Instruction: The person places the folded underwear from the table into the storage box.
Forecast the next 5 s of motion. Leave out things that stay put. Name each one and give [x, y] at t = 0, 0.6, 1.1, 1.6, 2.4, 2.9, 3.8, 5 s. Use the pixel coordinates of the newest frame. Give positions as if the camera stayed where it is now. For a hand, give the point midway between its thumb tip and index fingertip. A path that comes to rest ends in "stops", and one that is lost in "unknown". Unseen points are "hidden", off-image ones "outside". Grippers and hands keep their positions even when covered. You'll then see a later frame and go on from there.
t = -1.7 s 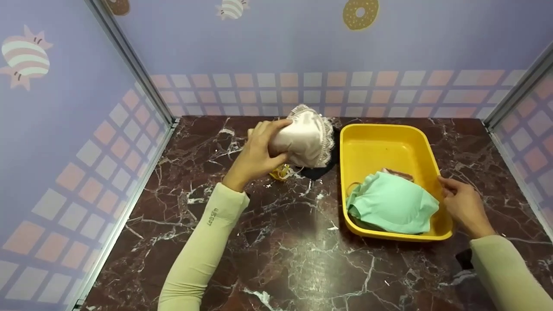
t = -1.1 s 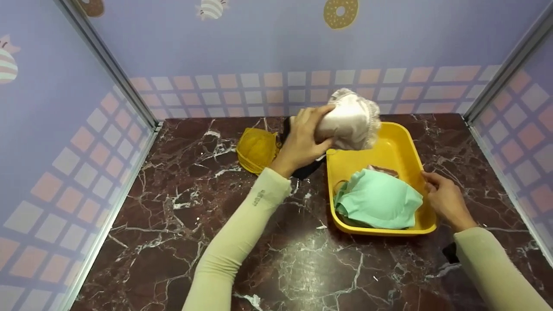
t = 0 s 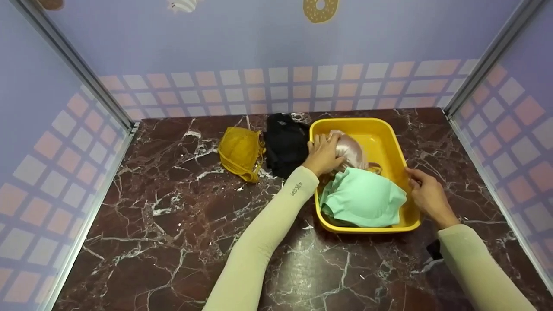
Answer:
pale pink satin bra: [348, 151] [349, 154] [337, 160] stops
mustard yellow bra: [240, 152] [240, 152] [240, 152] [240, 152] [240, 152] [241, 153] [237, 174] [240, 168]
left hand: [341, 143] [334, 159] [324, 150] [278, 142] [238, 151] [236, 145] [227, 148] [230, 159]

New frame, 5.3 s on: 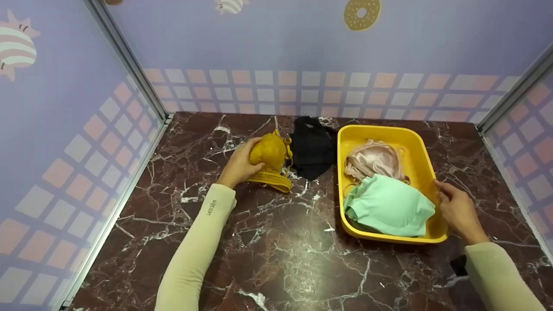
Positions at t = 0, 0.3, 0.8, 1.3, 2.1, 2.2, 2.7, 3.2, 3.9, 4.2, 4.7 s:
mustard yellow bra: [270, 159] [278, 149] [310, 132] [355, 124] [389, 152] [388, 158] [383, 160] stops
black bra: [314, 148] [314, 148] [314, 148] [314, 148] [314, 148] [314, 148] [314, 148] [314, 148] [319, 142] [317, 149] [309, 167]
left hand: [260, 148] [268, 139] [298, 124] [342, 115] [380, 137] [378, 141] [371, 152] [330, 134] [310, 156] [305, 160] [294, 174]

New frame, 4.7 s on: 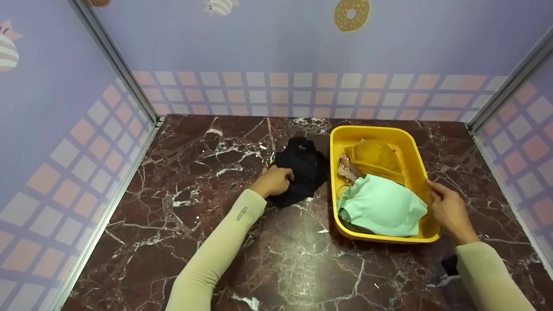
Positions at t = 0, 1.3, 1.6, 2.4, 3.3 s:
black bra: [299, 171] [297, 177] [296, 179] [317, 150] hidden
left hand: [287, 176] [292, 167] [290, 163] [297, 129] unknown

